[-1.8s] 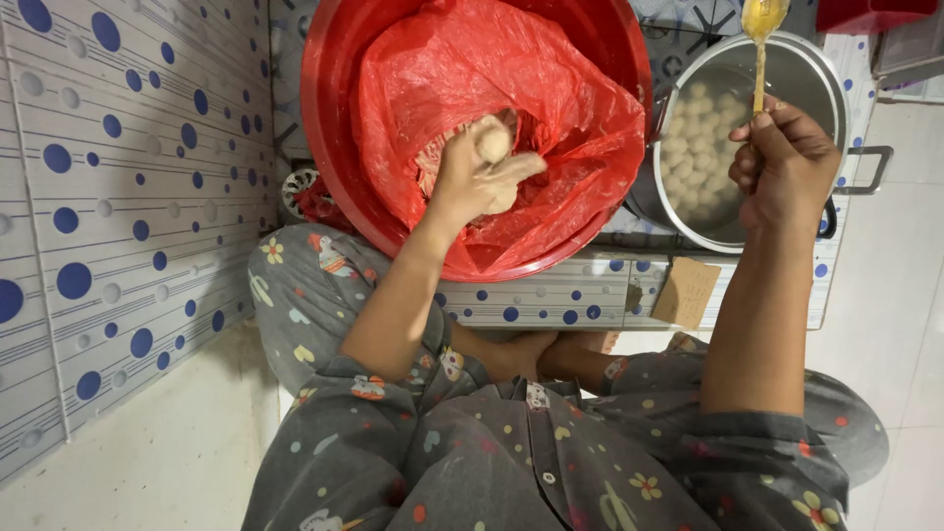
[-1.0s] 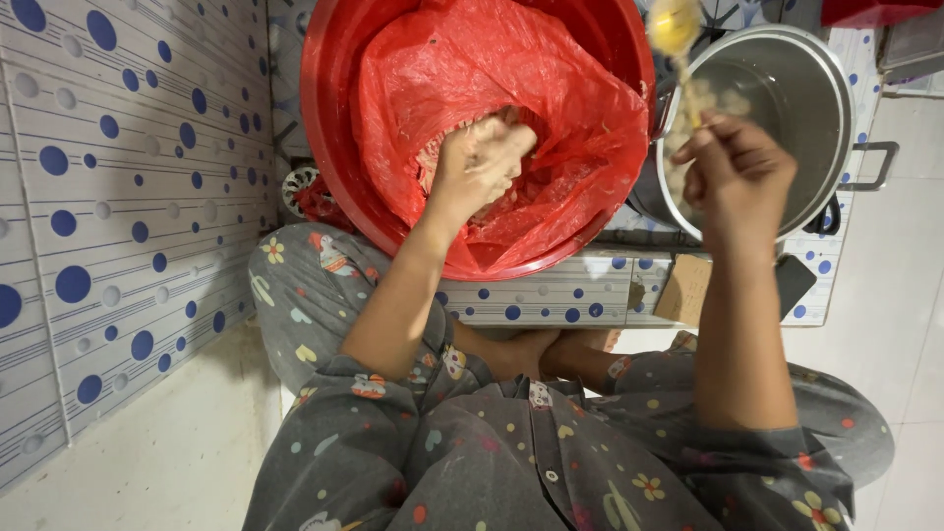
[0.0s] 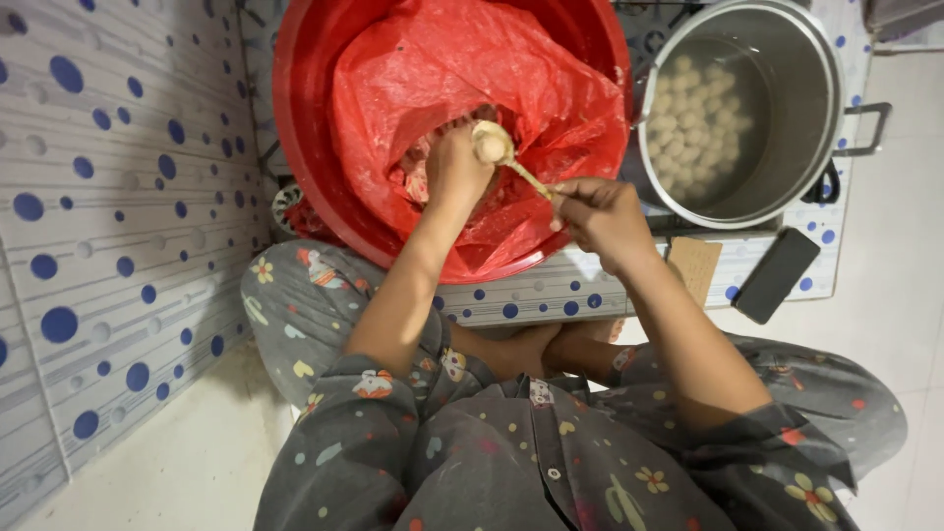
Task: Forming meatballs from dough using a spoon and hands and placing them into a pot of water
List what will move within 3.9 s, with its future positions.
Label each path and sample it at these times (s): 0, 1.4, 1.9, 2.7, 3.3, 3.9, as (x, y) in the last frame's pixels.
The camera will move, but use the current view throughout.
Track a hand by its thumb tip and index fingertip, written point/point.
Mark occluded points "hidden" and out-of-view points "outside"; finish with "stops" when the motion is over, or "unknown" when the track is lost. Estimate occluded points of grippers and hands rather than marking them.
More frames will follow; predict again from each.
gold metal spoon: (522, 173) (747, 72) (612, 140) (608, 136) (600, 142) (591, 144)
left hand: (484, 153)/(485, 142) (500, 148)/(489, 149) (513, 153)/(501, 140) (523, 179)/(502, 177) (528, 173)/(517, 162) (535, 182)/(524, 160)
right hand: (555, 203)/(546, 194) (752, 116)/(750, 113) (644, 190)/(634, 173) (634, 183)/(627, 176) (627, 185)/(619, 173) (620, 186)/(611, 177)

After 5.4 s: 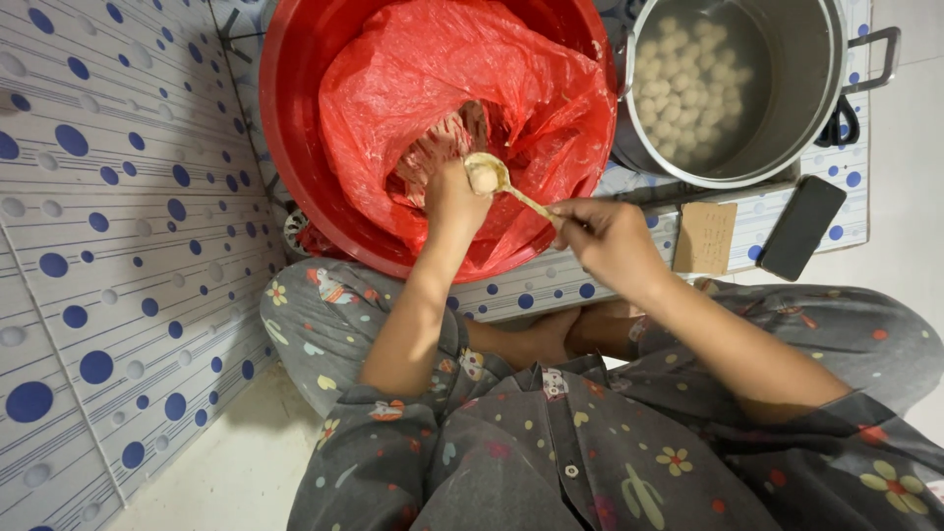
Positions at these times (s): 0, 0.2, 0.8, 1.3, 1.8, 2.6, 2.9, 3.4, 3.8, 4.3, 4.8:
gold metal spoon: (519, 196) (539, 170) (697, 102) (534, 175) (542, 193) (613, 75) (616, 77) (614, 78) (607, 85) (586, 96) (545, 141)
beige dough meatball: (482, 178) (503, 145) hidden hidden hidden hidden hidden hidden hidden hidden hidden
left hand: (488, 184)/(485, 179) (487, 166)/(479, 173) (487, 165)/(471, 177) (451, 115)/(451, 139) (518, 155)/(501, 153) (509, 154)/(494, 151) (504, 165)/(487, 181) (521, 175)/(505, 158) (502, 166)/(490, 176) (498, 165)/(482, 185) (511, 169)/(496, 143)
right hand: (557, 227)/(545, 223) (583, 202)/(571, 200) (704, 127)/(701, 122) (573, 207)/(559, 199) (572, 210)/(565, 202) (654, 131)/(642, 114) (656, 128)/(646, 111) (654, 131)/(646, 112) (646, 133)/(635, 119) (627, 144)/(616, 128) (593, 183)/(579, 171)

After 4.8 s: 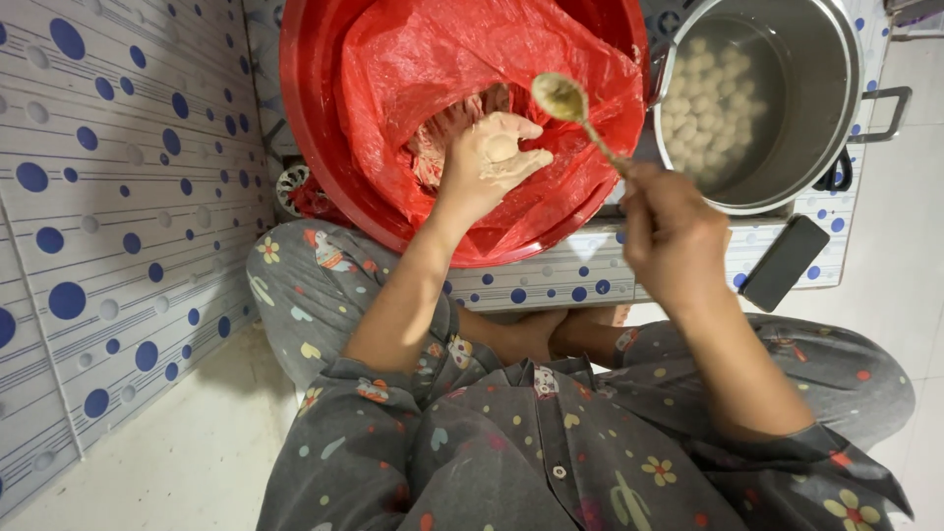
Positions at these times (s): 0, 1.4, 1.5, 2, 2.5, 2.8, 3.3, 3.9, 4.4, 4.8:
gold metal spoon: (592, 134) (718, 129) (720, 127) (534, 211) (565, 190) (579, 189) (604, 149) (601, 144) (596, 146) (593, 146)
beige dough meatball: (499, 146) (703, 104) hidden hidden hidden hidden hidden hidden hidden hidden
left hand: (543, 158)/(533, 129) (513, 149)/(495, 157) (510, 149)/(491, 157) (524, 130)/(481, 138) (548, 149)/(538, 146) (519, 130)/(504, 131) (519, 126)/(517, 159) (539, 147)/(514, 167) (528, 156)/(506, 173) (534, 156)/(516, 164)
right hand: (632, 185)/(621, 170) (720, 160)/(718, 152) (720, 159)/(718, 149) (568, 233)/(554, 223) (601, 210)/(593, 200) (618, 213)/(604, 201) (640, 180)/(630, 168) (637, 177)/(628, 167) (630, 178)/(620, 169) (632, 179)/(619, 169)

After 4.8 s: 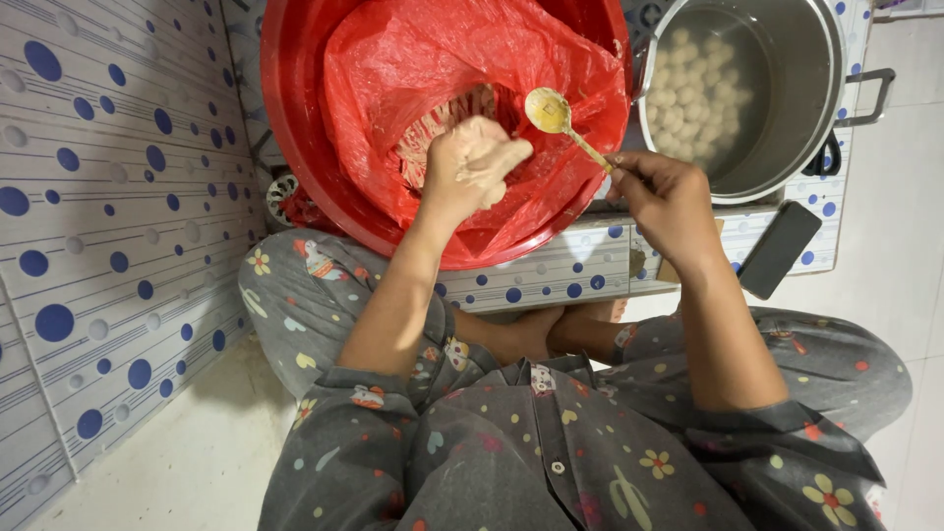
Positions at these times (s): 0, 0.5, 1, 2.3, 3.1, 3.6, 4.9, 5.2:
gold metal spoon: (577, 139) (573, 136) (539, 152) (710, 111) (538, 183) (574, 159) (579, 139) (581, 135)
left hand: (517, 152)/(500, 160) (511, 143)/(501, 142) (514, 143)/(503, 137) (493, 150)/(481, 157) (531, 143)/(520, 135) (500, 144)/(482, 143) (524, 153)/(497, 165) (530, 148)/(501, 158)
right hand: (617, 170)/(604, 161) (614, 176)/(602, 166) (594, 207)/(575, 188) (714, 144)/(712, 136) (567, 204)/(556, 194) (602, 187)/(593, 172) (611, 171)/(602, 159) (614, 171)/(604, 156)

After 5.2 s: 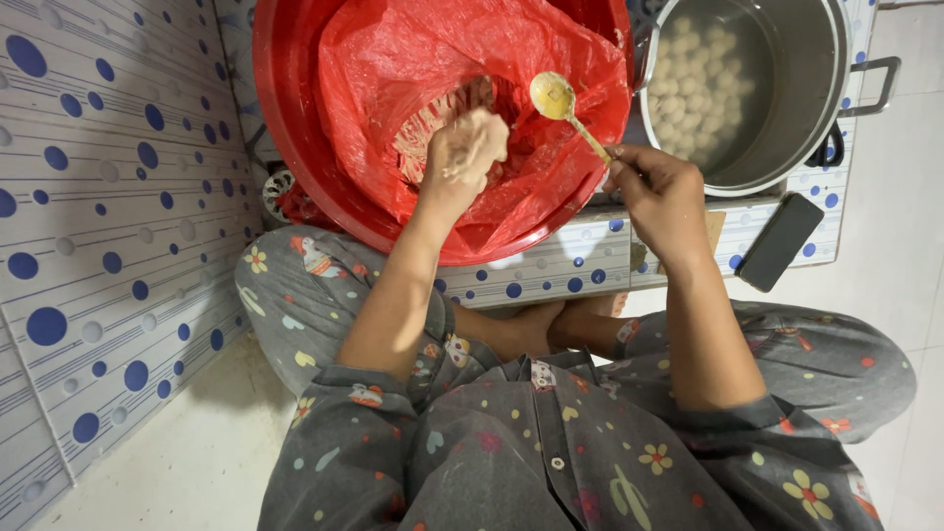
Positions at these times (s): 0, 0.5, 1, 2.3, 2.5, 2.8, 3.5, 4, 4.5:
gold metal spoon: (581, 128) (535, 145) (520, 176) (526, 198) (536, 200) (569, 198) (598, 156) stops
left hand: (529, 141)/(500, 152) (523, 148)/(504, 145) (487, 161)/(483, 151) (478, 107)/(465, 130) (518, 145)/(517, 137) (518, 141)/(509, 131) (512, 159)/(489, 160) (542, 163)/(522, 147) (520, 153)/(488, 180)
right hand: (615, 164)/(604, 150) (585, 197)/(569, 180) (553, 211)/(541, 206) (558, 226)/(548, 218) (569, 223)/(555, 216) (605, 230)/(588, 215) (628, 199)/(619, 183) stops

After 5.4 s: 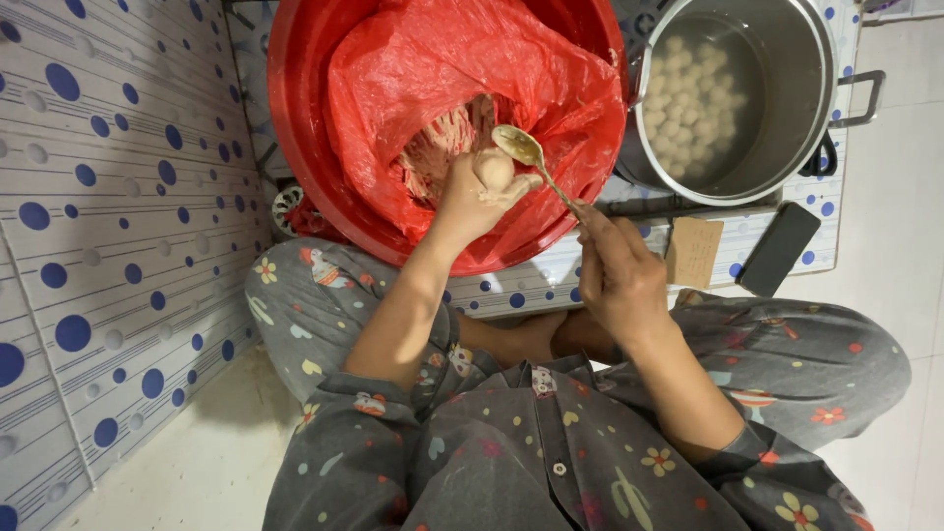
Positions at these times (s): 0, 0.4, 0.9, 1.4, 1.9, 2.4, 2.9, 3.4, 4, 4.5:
gold metal spoon: (549, 180) (535, 203) (699, 118) (741, 81) (535, 223) (517, 212) (526, 190) (588, 166) stops
beige dough meatball: (496, 171) (502, 177) (690, 80) hidden hidden hidden hidden hidden hidden hidden
left hand: (525, 193)/(514, 170) (498, 193)/(496, 176) (499, 161)/(479, 166) (497, 156)/(477, 174) (526, 170)/(546, 160) (444, 112)/(462, 130) (464, 123)/(479, 137) (533, 175)/(513, 178) (524, 179)/(514, 199) (539, 177)/(531, 166)
right hand: (584, 227)/(570, 209) (569, 235)/(556, 227) (702, 149)/(701, 138) (726, 124)/(731, 108) (558, 240)/(549, 229) (556, 251)/(538, 235) (567, 235)/(548, 220) (610, 203)/(606, 189) stops

